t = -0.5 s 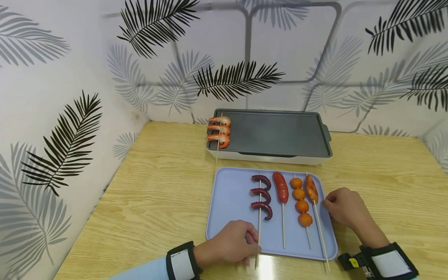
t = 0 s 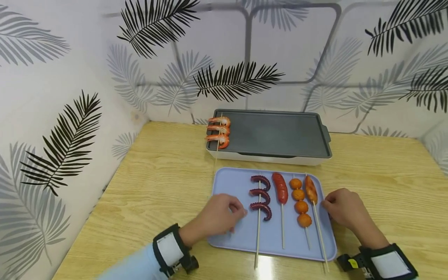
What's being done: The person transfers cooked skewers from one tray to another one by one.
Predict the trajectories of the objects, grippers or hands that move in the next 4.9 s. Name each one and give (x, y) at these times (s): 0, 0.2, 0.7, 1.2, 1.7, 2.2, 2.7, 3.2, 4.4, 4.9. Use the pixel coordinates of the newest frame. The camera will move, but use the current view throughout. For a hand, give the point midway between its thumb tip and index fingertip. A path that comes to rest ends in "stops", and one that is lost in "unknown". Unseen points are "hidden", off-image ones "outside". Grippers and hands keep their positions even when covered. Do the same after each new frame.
shrimp skewer: (220, 132) (220, 131) (220, 128) (220, 128) (220, 130) (221, 131) (219, 135) (233, 153) (235, 191) (233, 191)
left hand: (243, 207) (218, 174) (209, 161) (211, 153) (215, 154) (218, 156) (219, 163) (229, 190) (232, 224) (231, 224)

